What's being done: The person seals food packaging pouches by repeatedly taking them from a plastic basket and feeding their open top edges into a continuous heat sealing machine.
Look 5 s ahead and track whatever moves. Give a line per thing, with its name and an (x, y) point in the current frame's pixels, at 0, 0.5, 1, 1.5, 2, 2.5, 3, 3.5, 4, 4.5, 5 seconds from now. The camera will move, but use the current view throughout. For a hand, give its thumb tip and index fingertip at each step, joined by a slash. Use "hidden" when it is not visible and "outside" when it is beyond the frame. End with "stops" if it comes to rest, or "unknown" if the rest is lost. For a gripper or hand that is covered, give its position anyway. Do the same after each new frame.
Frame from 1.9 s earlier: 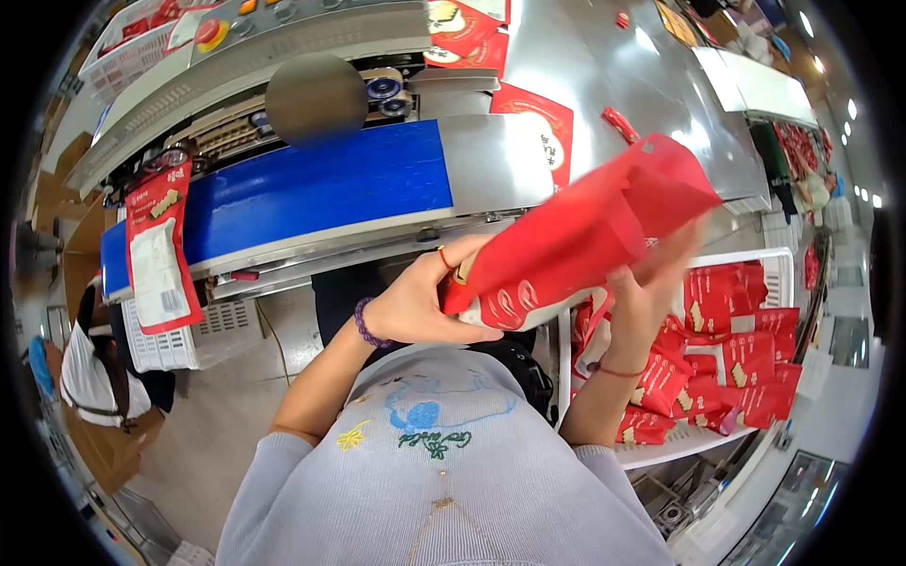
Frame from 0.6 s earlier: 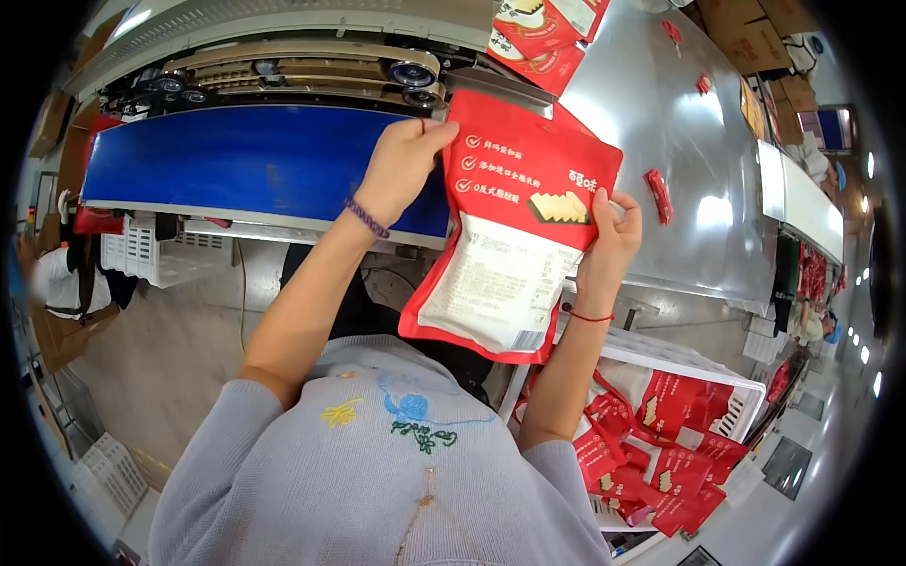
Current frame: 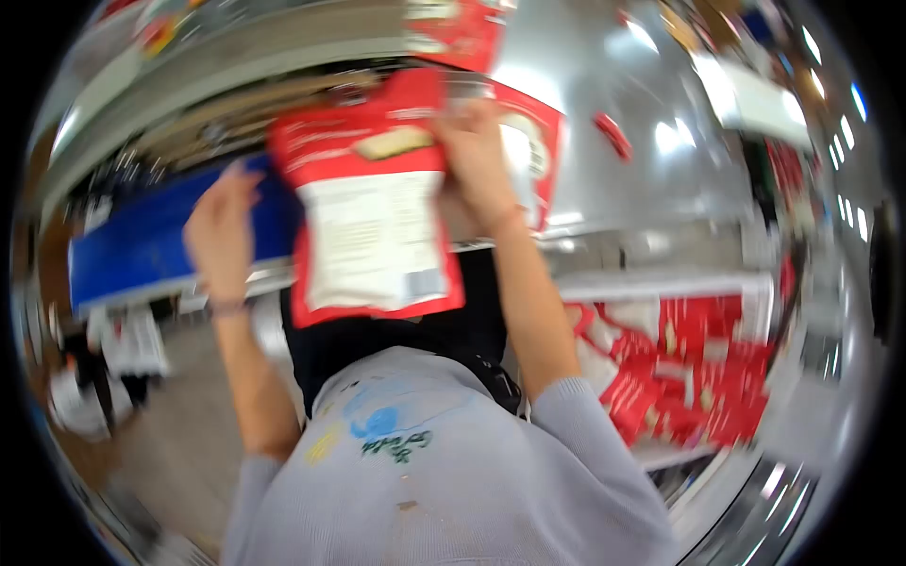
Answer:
red snack pouch: (371, 201) (54, 319) (54, 319) (54, 319) (54, 319) (54, 319) hidden hidden hidden hidden hidden
red snack pouch: hidden hidden (757, 367) (573, 352) (475, 263) (462, 208) (362, 218) (344, 247) stops
red snack pouch: hidden hidden hidden hidden hidden hidden hidden (738, 416) (741, 367) (664, 311) (459, 285)
left hand: (237, 169)/(246, 169) (486, 277)/(487, 295) (560, 354)/(590, 313) (476, 336)/(452, 262) (381, 199)/(401, 204) (378, 122)/(377, 143) (276, 149)/(282, 167) (456, 247)/(463, 252) (490, 293)/(490, 287) (517, 312)/(515, 236) (409, 235)/(418, 224)
right hand: (437, 117)/(451, 119) (723, 339)/(729, 354) (736, 374)/(731, 374) (609, 307)/(695, 265) (545, 225)/(530, 227) (537, 138)/(555, 145) (442, 117)/(469, 131) (722, 287)/(728, 284) (743, 341)/(737, 348) (539, 340)/(558, 350) (543, 230)/(532, 216)

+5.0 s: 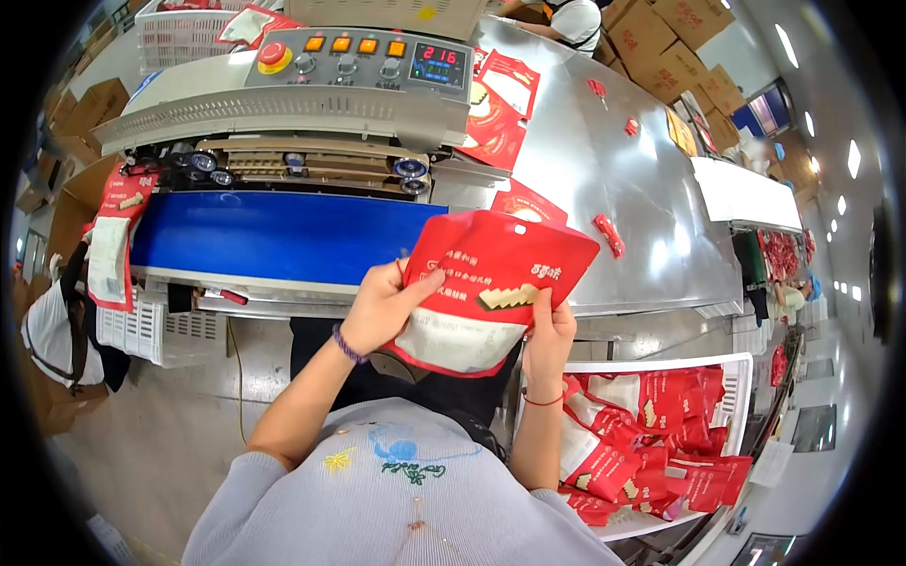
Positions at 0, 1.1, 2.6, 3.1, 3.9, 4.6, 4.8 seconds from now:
red snack pouch: (484, 293) (416, 252) (187, 247) (187, 247) hidden hidden hidden
red snack pouch: hidden hidden (495, 306) (490, 267) (395, 265) stops
red snack pouch: hidden hidden hidden hidden hidden (579, 383) (561, 358)
left hand: (439, 273)/(446, 269) (361, 188)/(361, 198) (438, 282)/(445, 282) (438, 193)/(440, 205) (358, 246)/(369, 250) (554, 352)/(562, 325) (528, 365)/(534, 338)
right hand: (542, 289)/(535, 278) (484, 205)/(501, 215) (544, 304)/(535, 296) (551, 232)/(563, 231) (600, 365)/(637, 363) (613, 407)/(616, 398) (613, 357)/(606, 344)

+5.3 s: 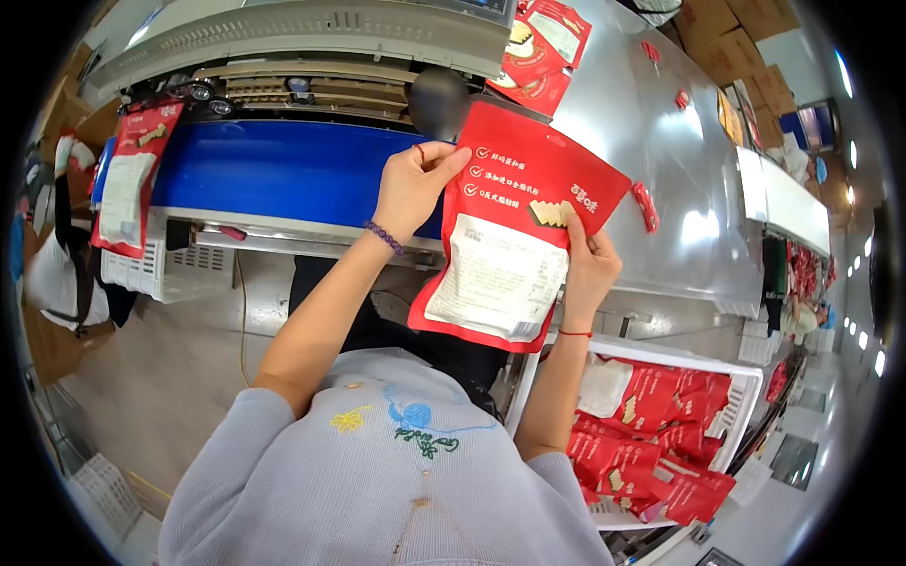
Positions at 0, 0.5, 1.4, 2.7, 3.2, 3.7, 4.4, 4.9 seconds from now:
red snack pouch: (517, 231) (494, 221) (135, 288) (135, 288) (135, 288) hidden hidden hidden
red snack pouch: hidden hidden hidden (547, 303) (537, 265) (471, 287) stops
red snack pouch: hidden hidden hidden hidden hidden hidden (647, 409) (621, 405)
left hand: (470, 150)/(468, 158) (449, 134)/(451, 143) (552, 332)/(554, 342) (492, 215)/(491, 218) (465, 154)/(468, 164) (336, 180)/(350, 186) (560, 341)/(566, 331) (550, 363)/(562, 328)
right hand: (579, 215)/(572, 217) (577, 183)/(588, 172) (583, 418)/(620, 407) (598, 262)/(596, 256) (591, 189)/(608, 207) (523, 181)/(533, 191) (623, 402)/(633, 399) (645, 403)/(687, 370)

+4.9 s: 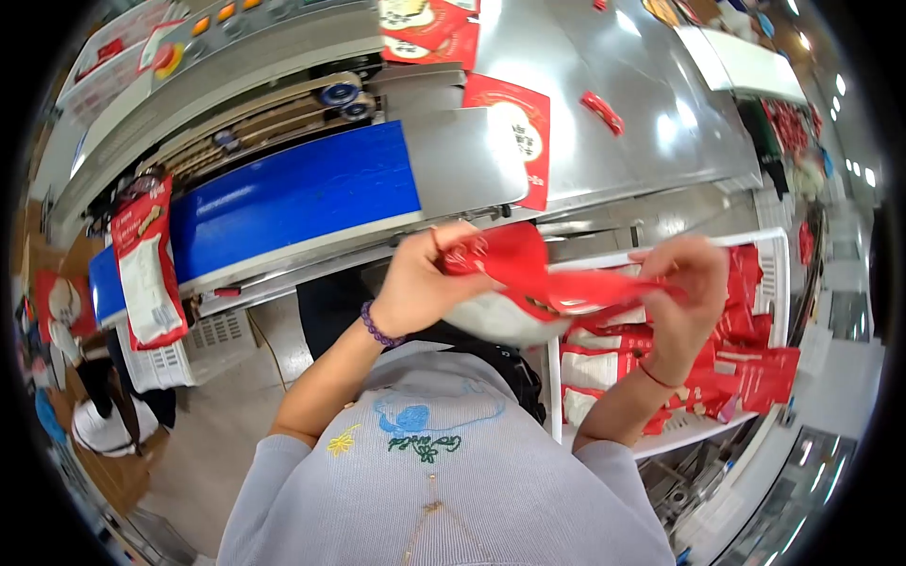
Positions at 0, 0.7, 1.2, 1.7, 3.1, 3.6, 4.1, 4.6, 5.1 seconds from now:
red snack pouch: (531, 287) (403, 153) (359, 179) (75, 271) (75, 271) (75, 271) hidden hidden hidden
red snack pouch: (755, 376) (755, 376) (755, 376) (755, 376) (414, 194) (485, 216) (398, 146) (340, 165) (121, 220)
left hand: (498, 283)/(497, 240) (375, 118)/(383, 133) (316, 128)/(325, 139) (340, 206)/(358, 231) (357, 231)/(344, 214) (344, 211)/(329, 179) (349, 110)/(363, 122) (298, 120)/(308, 134) (356, 157)/(362, 160)
right hand: (636, 291)/(670, 229) (516, 115)/(517, 124) (460, 95)/(473, 106) (590, 140)/(595, 138) (486, 222)/(596, 172) (519, 276)/(519, 177) (474, 109)/(470, 113) (421, 95)/(429, 93) (537, 157)/(554, 137)

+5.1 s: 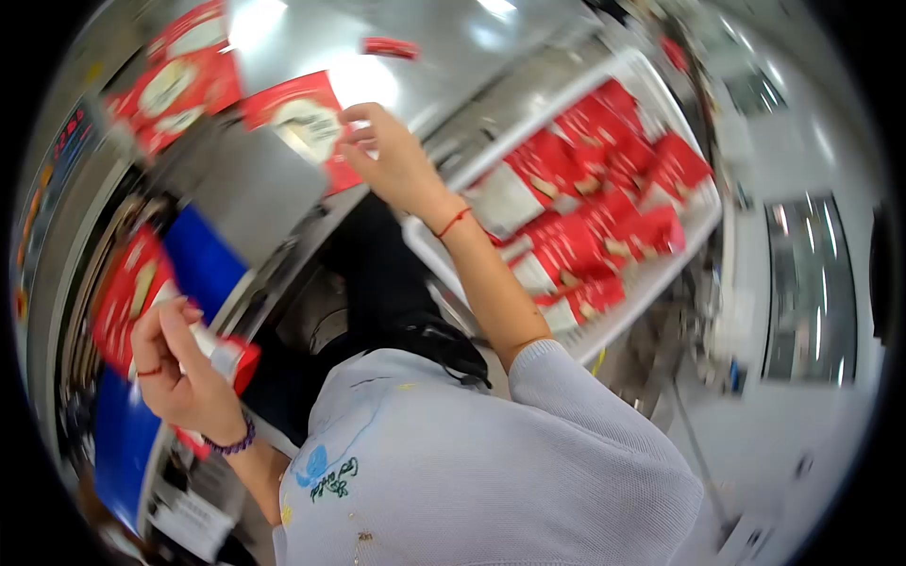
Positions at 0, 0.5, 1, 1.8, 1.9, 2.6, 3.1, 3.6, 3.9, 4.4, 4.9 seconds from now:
red snack pouch: hidden (638, 229) (618, 148) (284, 202) (282, 196) (214, 279) (121, 431) stops
red snack pouch: hidden (674, 178) hidden hidden hidden hidden (622, 190) (593, 180) (375, 241) (281, 215) (274, 196)
left hand: (168, 304)/(177, 297) (296, 243)/(302, 240) (465, 284)/(427, 154) (181, 207)/(191, 204) (176, 201)/(192, 201) (121, 335)/(128, 332) (257, 262)/(272, 262) (361, 266)/(332, 208) (346, 270)/(309, 212) (211, 264)/(224, 254) (170, 203)/(185, 205)
right hand: (347, 148)/(353, 115) (662, 207)/(668, 214) (617, 205)/(684, 208) (297, 121)/(302, 136) (287, 110)/(301, 116) (186, 186)/(204, 178) (603, 195)/(628, 187) (636, 204)/(651, 202) (484, 257)/(514, 243) (305, 153)/(297, 161) (275, 113)/(288, 100)

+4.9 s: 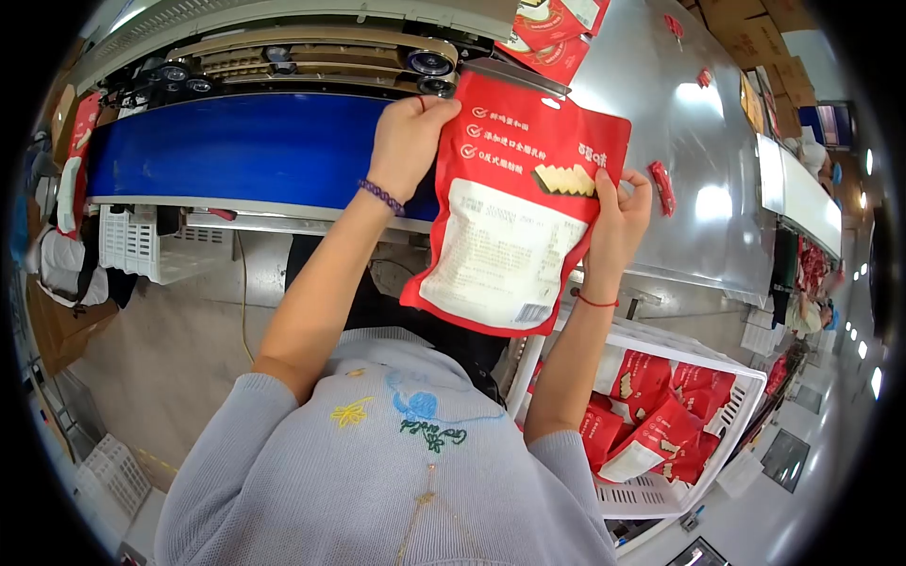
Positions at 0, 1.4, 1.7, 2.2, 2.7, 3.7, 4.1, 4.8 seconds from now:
red snack pouch: (517, 202) (176, 150) (176, 150) (176, 150) (176, 150) hidden hidden hidden
red snack pouch: (651, 441) (687, 429) (676, 391) (497, 254) (515, 206) (388, 204) stops
red snack pouch: hidden hidden hidden hidden hidden (593, 440) (571, 427) (531, 358)
left hand: (453, 99)/(457, 115) (540, 328)/(556, 305) (580, 431)/(667, 336) (443, 201)/(450, 187) (464, 112)/(458, 118) (254, 145)/(293, 147) (547, 290)/(536, 308) (512, 319)/(519, 279)
right hand: (602, 168)/(616, 170) (702, 444)/(708, 449) (692, 431)/(720, 427) (536, 272)/(559, 259) (602, 203)/(595, 190) (565, 235)/(577, 227) (599, 423)/(605, 430) (612, 337)/(709, 308)

